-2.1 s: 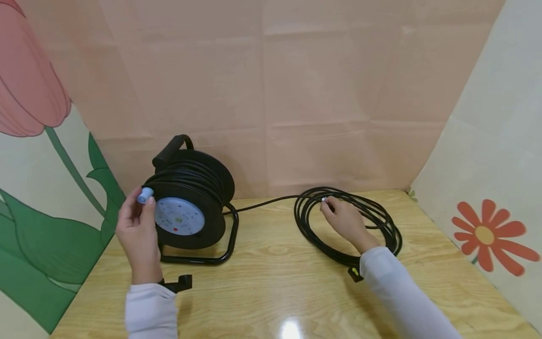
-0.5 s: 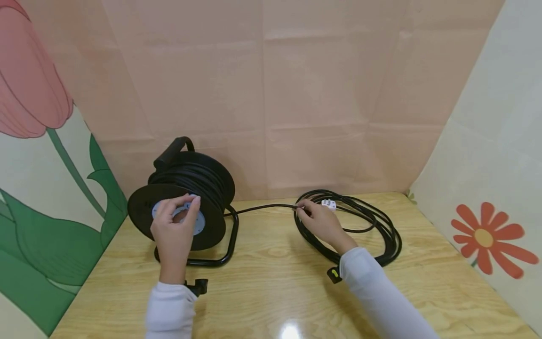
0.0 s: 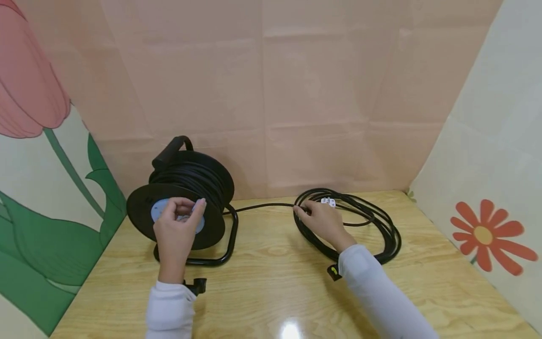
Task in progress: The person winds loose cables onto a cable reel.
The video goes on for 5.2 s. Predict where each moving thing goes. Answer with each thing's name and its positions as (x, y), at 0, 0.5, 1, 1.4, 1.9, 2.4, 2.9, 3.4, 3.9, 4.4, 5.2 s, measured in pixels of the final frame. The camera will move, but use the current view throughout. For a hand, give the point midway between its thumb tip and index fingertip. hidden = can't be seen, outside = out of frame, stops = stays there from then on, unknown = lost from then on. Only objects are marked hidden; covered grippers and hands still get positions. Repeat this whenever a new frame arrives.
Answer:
left hand: (213, 202) (219, 211) (230, 225) (232, 235) (231, 245) (226, 252) (225, 251) (219, 253) (207, 255) (196, 252) (189, 250)
right hand: (315, 213) (311, 216) (300, 216) (295, 220) (289, 222) (288, 228) (286, 228) (284, 226) (278, 224) (279, 227) (298, 218)

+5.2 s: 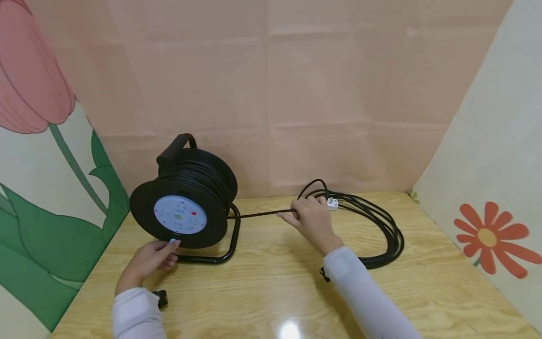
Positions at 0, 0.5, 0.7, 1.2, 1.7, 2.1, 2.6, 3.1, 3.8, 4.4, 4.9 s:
left hand: (192, 248) (179, 242) (173, 238) (167, 230) (165, 229) (165, 228) (165, 227) (164, 226) (152, 214) (149, 204) (152, 199)
right hand: (301, 218) (298, 216) (294, 217) (290, 222) (288, 220) (296, 221) (303, 210) (302, 213) (288, 223) (280, 227) (275, 219)

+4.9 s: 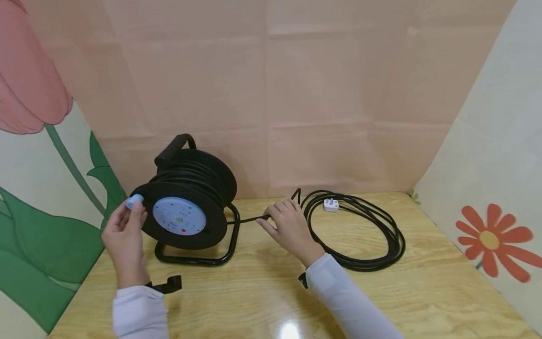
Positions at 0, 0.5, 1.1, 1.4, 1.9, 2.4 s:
left hand: (150, 200) (158, 195) (162, 192) (163, 192) (166, 192) (171, 191)
right hand: (275, 221) (269, 224) (299, 198) (325, 188) (342, 200) (354, 207)

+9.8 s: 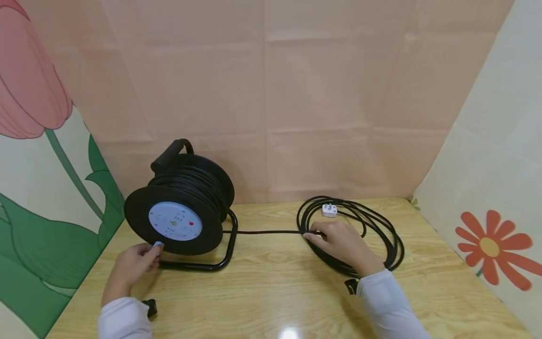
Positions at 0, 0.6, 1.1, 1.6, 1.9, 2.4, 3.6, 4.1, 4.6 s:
left hand: (175, 251) (166, 244) (161, 239) (151, 228) (145, 223) (141, 211) (153, 198) (169, 196) (191, 199)
right hand: (322, 236) (321, 235) (317, 238) (306, 239) (299, 238) (284, 240) (265, 239) (265, 236) (255, 239)

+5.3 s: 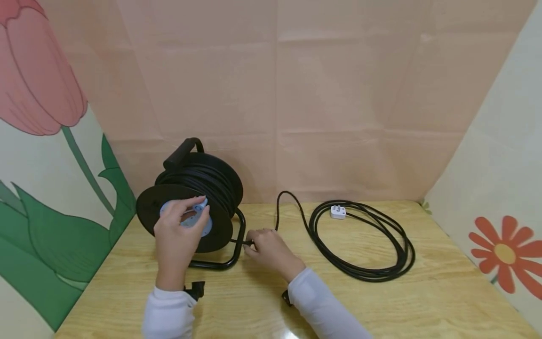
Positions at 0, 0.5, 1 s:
right hand: (260, 244) (267, 240) (280, 242)

